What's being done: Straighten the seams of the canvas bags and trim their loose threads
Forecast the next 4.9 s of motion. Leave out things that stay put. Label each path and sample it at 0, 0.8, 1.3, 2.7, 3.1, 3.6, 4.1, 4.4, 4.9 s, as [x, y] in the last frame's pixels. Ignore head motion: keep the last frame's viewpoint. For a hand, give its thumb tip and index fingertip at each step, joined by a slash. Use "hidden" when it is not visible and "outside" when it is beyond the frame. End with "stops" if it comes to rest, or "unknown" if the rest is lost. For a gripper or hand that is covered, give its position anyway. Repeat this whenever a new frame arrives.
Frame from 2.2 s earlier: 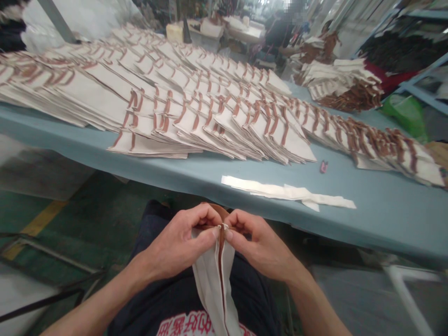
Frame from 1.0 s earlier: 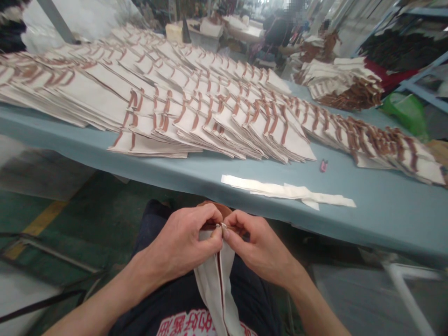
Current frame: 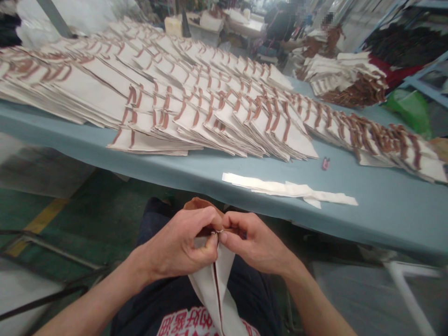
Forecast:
cream canvas bag with brown trim: [214, 269] [219, 261] stops
left hand: [211, 234]/[217, 240] [204, 239]/[226, 242] [213, 236]/[229, 242] [213, 234]/[227, 243] [213, 234]/[225, 238] [215, 236]/[226, 239] [214, 236]/[216, 242] [215, 239]/[218, 244] [214, 241]/[217, 248]
right hand: [219, 236]/[227, 244] [223, 233]/[227, 246] [225, 239]/[226, 240] [226, 233]/[226, 239] [225, 236]/[225, 240] [221, 237]/[228, 241] [223, 238]/[230, 243] [229, 241]/[233, 246] [231, 240]/[233, 247]

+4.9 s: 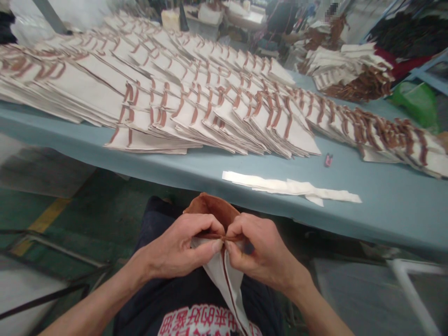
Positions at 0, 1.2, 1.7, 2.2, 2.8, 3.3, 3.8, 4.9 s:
left hand: [214, 242]/[217, 249] [218, 249]/[217, 256] [213, 246]/[219, 256] [214, 240]/[217, 252] [216, 237]/[219, 248] [212, 239]/[221, 245] [221, 235]/[216, 250] [222, 230]/[215, 249]
right hand: [231, 240]/[233, 248] [232, 246]/[233, 251] [232, 247]/[233, 252] [229, 244]/[230, 248] [228, 240]/[231, 244] [227, 239]/[232, 243] [228, 240]/[232, 244] [221, 240]/[231, 242]

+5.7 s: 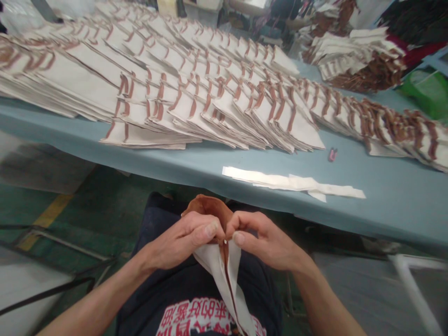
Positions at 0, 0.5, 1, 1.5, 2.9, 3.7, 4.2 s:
cream canvas bag with brown trim: [220, 259] [223, 246] [222, 246] [225, 253] [222, 252] [225, 254] [219, 258]
left hand: [219, 226]/[216, 253] [219, 193]/[217, 221] [218, 191]/[212, 221] [220, 234]/[217, 242] [213, 231]/[218, 240] [219, 236]/[219, 245] [214, 236]/[221, 246]
right hand: [228, 237]/[231, 245] [231, 210]/[233, 219] [222, 211]/[225, 222] [226, 224]/[229, 230] [224, 236]/[229, 242] [228, 236]/[232, 243] [224, 246]/[233, 250]

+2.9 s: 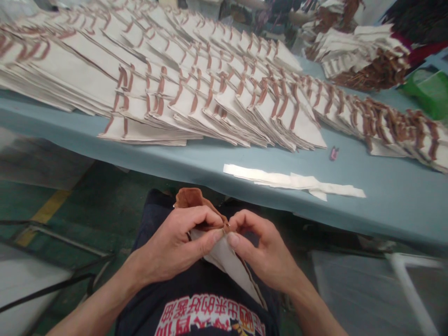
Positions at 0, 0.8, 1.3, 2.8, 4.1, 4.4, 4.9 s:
cream canvas bag with brown trim: [223, 250] [227, 252] [221, 257] [218, 260] [212, 238] [216, 236] [215, 239]
left hand: [215, 229]/[219, 238] [220, 235]/[220, 244] [216, 234]/[223, 244] [235, 237]/[218, 245] [220, 212]/[217, 225] [215, 214]/[217, 227] [209, 223]/[215, 224]
right hand: [226, 234]/[231, 241] [230, 234]/[234, 241] [226, 244]/[235, 248] [238, 230]/[231, 244] [229, 219]/[225, 225] [225, 216]/[224, 223] [221, 223]/[222, 228]

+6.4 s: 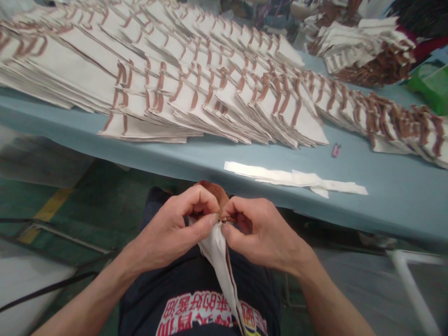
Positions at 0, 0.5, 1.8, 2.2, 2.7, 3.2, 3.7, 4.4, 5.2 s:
cream canvas bag with brown trim: [217, 247] [217, 248] [226, 255] [217, 257] [214, 268] [224, 262] [223, 263] [218, 256] [226, 255]
left hand: [216, 214]/[213, 220] [213, 219]/[215, 224] [214, 216]/[208, 230] [198, 221]/[199, 232] [214, 237]/[202, 241] [203, 237]/[206, 250] [207, 235]/[209, 249] [206, 238]/[209, 256] [217, 243]/[223, 266]
right hand: [227, 226]/[228, 231] [226, 222]/[229, 230] [215, 228]/[233, 228] [200, 240]/[222, 236] [212, 258]/[226, 249] [212, 242]/[226, 242] [213, 240]/[225, 242] [225, 238]/[221, 240] [234, 242]/[233, 248]

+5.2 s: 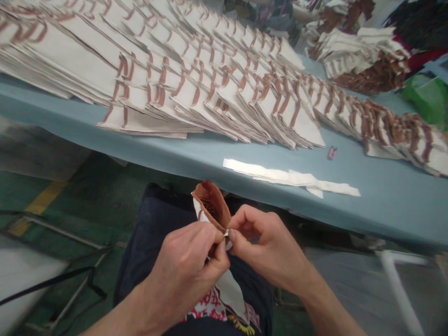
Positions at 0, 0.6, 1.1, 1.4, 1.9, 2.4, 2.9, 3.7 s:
cream canvas bag with brown trim: [223, 246] [217, 250] [216, 242] [218, 247] [218, 241] [215, 235] [217, 233] [218, 237]
left hand: [214, 235]/[219, 257] [214, 241]/[208, 256] [199, 228]/[203, 234] [211, 230]/[222, 228] [219, 223]/[215, 240] [216, 213]/[218, 227] [214, 216]/[220, 227] [218, 224]/[222, 232]
right hand: [231, 234]/[230, 240] [225, 235]/[222, 242] [231, 230]/[229, 234] [230, 233]/[228, 240] [224, 218]/[226, 225] [226, 216]/[224, 221] [221, 216]/[223, 220] [219, 221]/[225, 226]

